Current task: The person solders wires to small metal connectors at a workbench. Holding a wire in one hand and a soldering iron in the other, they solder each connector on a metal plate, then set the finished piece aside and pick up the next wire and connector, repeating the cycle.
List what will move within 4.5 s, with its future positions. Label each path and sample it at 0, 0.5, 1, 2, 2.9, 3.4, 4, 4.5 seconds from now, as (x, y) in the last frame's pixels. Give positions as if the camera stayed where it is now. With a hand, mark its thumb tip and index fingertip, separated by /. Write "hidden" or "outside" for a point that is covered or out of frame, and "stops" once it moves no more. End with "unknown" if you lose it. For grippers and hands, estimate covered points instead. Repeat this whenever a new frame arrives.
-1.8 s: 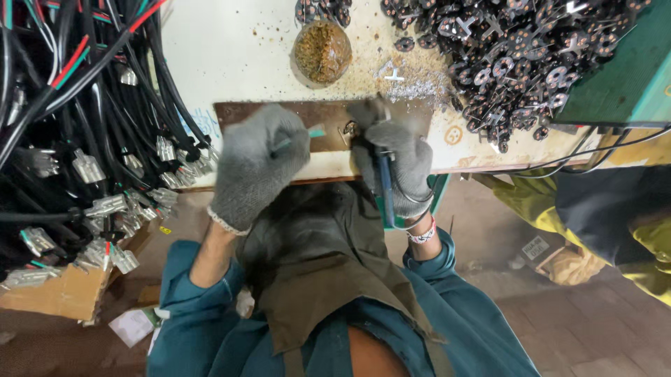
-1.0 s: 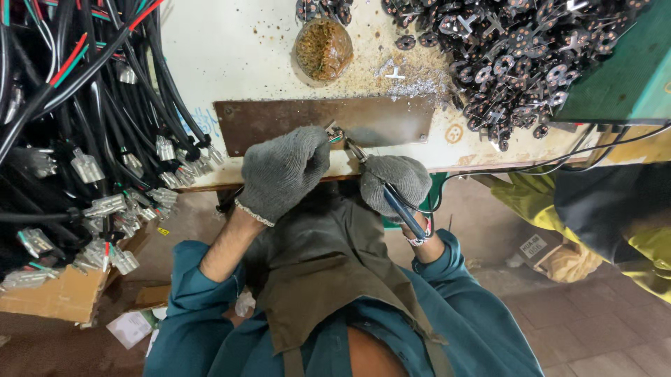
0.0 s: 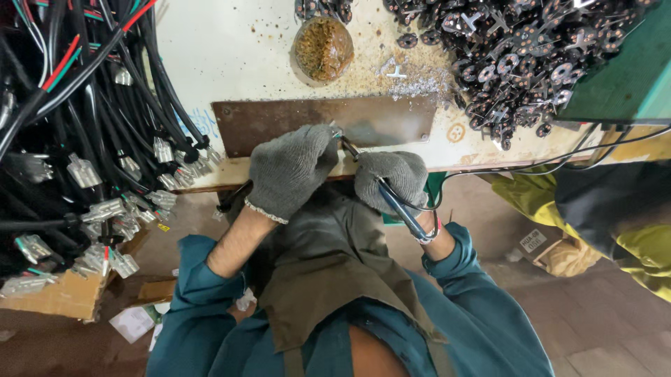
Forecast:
blue-handled soldering iron: (383, 188) (385, 185) (384, 185) (424, 167) (398, 162) (384, 158) (375, 185) (378, 169)
black cable with red and green wires: (331, 137) (332, 136) (331, 138) (330, 136) (324, 147) (318, 146) (315, 145) (311, 146)
small round black metal connector: (337, 131) (337, 131) (337, 131) (336, 132) (336, 139) (333, 136) (336, 130) (318, 122)
left hand: (333, 145)/(327, 137) (333, 147)/(329, 133) (334, 150)/(328, 135) (331, 146)/(328, 136) (334, 154)/(326, 147) (329, 143)/(321, 141) (333, 134)/(321, 134) (321, 152)/(318, 146)
right hand: (359, 172)/(361, 164) (364, 173)/(364, 164) (361, 164)/(362, 162) (405, 149)/(394, 165) (363, 141)/(374, 127) (351, 138)/(372, 127) (337, 162)/(352, 166) (335, 155)/(359, 142)

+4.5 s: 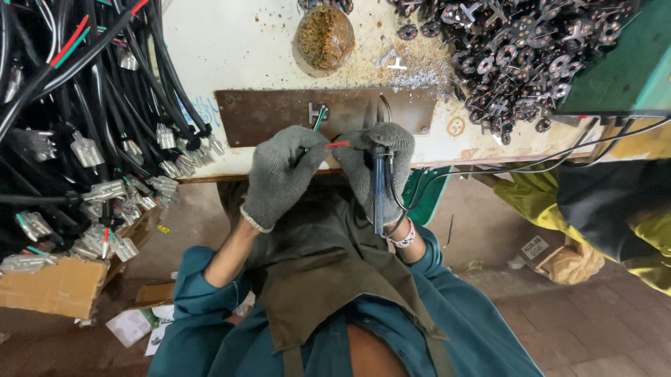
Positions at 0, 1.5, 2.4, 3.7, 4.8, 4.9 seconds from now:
blue-handled soldering iron: (379, 168) (405, 158) (375, 166) (395, 161) (378, 194) (377, 192)
black cable with red and green wires: (312, 142) (290, 60) (321, 139) (335, 135) stops
small round black metal connector: (320, 112) (279, 15) (335, 129) (340, 132) stops
left hand: (322, 149)/(320, 143) (302, 50)/(291, 48) (327, 143)/(325, 135) (332, 138)/(328, 131) (336, 144)/(331, 136) (337, 143)/(332, 135)
right hand: (336, 154)/(360, 140) (366, 141)/(398, 130) (338, 151)/(364, 137) (357, 160)/(382, 140) (356, 183)/(360, 168) (356, 181)/(360, 166)

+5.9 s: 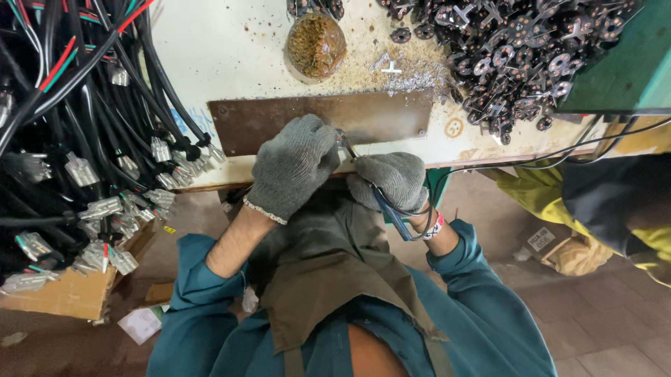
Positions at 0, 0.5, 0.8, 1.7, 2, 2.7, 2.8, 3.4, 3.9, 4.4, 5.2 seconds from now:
blue-handled soldering iron: (377, 193) (379, 194) (423, 174) (398, 175) (363, 179) (405, 175) (398, 165) (368, 153) (407, 141) (399, 142) (434, 166)
black cable with red and green wires: (335, 138) (335, 141) (333, 135) (305, 131) (306, 131) (335, 140) (335, 142) (332, 145) hidden hidden hidden
small round black metal connector: (340, 136) (339, 139) (337, 132) (313, 125) (312, 126) (339, 137) (340, 139) hidden hidden hidden hidden
black cable with red and green wires: hidden hidden hidden hidden hidden hidden hidden hidden hidden (20, 50) (343, 174)
left hand: (334, 151)/(331, 140) (333, 154)/(329, 144) (325, 142)/(322, 138) (305, 136)/(300, 137) (305, 132)/(301, 137) (332, 147)/(327, 146) (332, 149)/(324, 148) (319, 153)/(315, 143) (321, 155)/(324, 121) (50, 143)/(16, 99) (321, 191)/(323, 166)
right hand: (354, 177)/(360, 168) (356, 181)/(361, 172) (404, 166)/(404, 164) (372, 148)/(383, 147) (362, 161)/(355, 142) (379, 150)/(381, 161) (367, 146)/(375, 152) (341, 139)/(364, 123) (378, 124)/(404, 114) (364, 121)/(397, 111) (382, 139)/(373, 133)

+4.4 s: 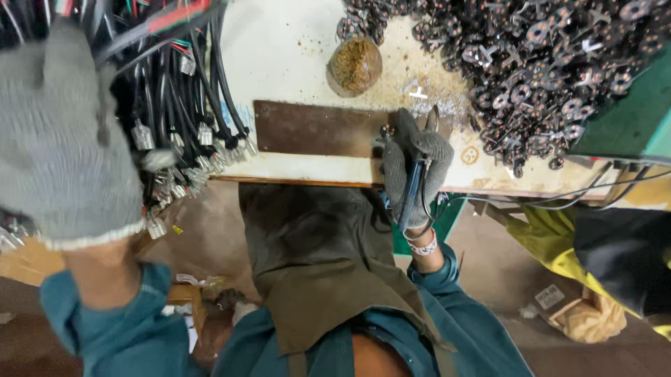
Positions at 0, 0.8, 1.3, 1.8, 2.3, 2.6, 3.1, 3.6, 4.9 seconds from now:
blue-handled soldering iron: (418, 170) (449, 196) (402, 196) (403, 206) (398, 199) (412, 194) (419, 190) (411, 182) (393, 213)
small round black metal connector: (386, 131) (386, 131) (386, 131) (386, 131) (386, 131) (386, 131) (386, 131) (390, 143) (364, 150)
black cable with red and green wires: (121, 44) (363, 191) (343, 179) (339, 178) (344, 183) (351, 185) (362, 170) (324, 126) (356, 155)
left hand: (121, 122)/(107, 81) (342, 201)/(346, 180) (340, 188)/(339, 179) (339, 189)/(337, 178) (341, 193)/(342, 181) (352, 194)/(351, 183) (360, 180)/(357, 169) (344, 115)/(339, 111) (354, 162)/(350, 156)
right hand: (388, 147)/(420, 141) (403, 164)/(395, 158) (364, 181)/(373, 171) (359, 191)/(389, 182) (354, 199)/(365, 180) (367, 194)/(387, 169) (376, 182)/(380, 170) (371, 165)/(406, 155) (376, 192)/(382, 184)

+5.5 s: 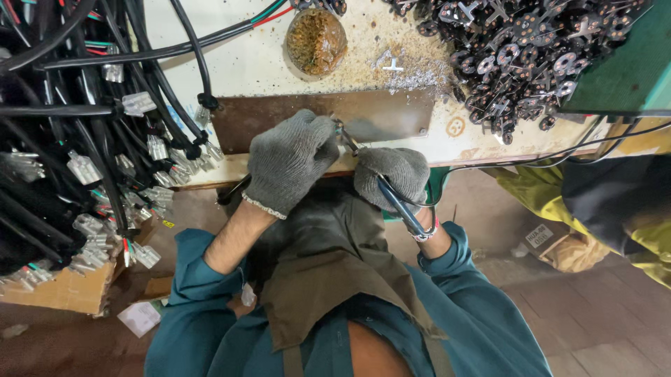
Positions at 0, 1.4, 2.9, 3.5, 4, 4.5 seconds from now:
blue-handled soldering iron: (383, 186) (378, 185) (417, 178) (366, 143) (355, 189) (385, 166)
black cable with red and green wires: (333, 130) (337, 131) (319, 143) (316, 144) (311, 138) (320, 151)
left hand: (334, 138)/(327, 134) (333, 139)/(329, 134) (329, 146)/(323, 141) (332, 150)/(322, 137) (325, 125)/(315, 132) (319, 157)/(320, 138)
right hand: (359, 168)/(364, 160) (356, 169)/(361, 158) (381, 149)/(384, 160) (335, 130)/(360, 109) (337, 166)/(348, 164) (341, 159)/(368, 139)

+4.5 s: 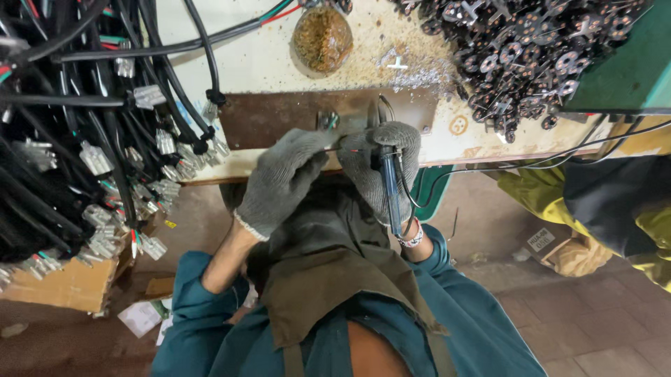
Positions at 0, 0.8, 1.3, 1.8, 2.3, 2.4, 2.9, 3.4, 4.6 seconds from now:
blue-handled soldering iron: (387, 165) (387, 165) (390, 160) (406, 159) (372, 164) (371, 161) (375, 158) (374, 158) (379, 188)
small round black metal connector: (328, 120) (319, 116) (328, 123) (258, 25) (320, 130) (326, 131) (332, 126) stops
black cable with red and green wires: (323, 150) (319, 145) (331, 147) (283, 53) (321, 156) (325, 156) (328, 138) (331, 133) (331, 131)
left hand: (323, 156)/(324, 136) (323, 156)/(321, 147) (331, 156)/(332, 154) (289, 69)/(282, 69) (320, 160)/(319, 149) (322, 161)/(322, 151) (322, 140)/(318, 131) (323, 139)/(322, 133) (327, 135)/(322, 134)
right hand: (344, 159)/(371, 139) (348, 149)/(368, 132) (343, 162)/(373, 139) (366, 139)/(398, 135) (341, 147)/(363, 134) (338, 149)/(359, 134) (340, 140)/(361, 129) (333, 146)/(360, 129) (357, 170)/(360, 161)

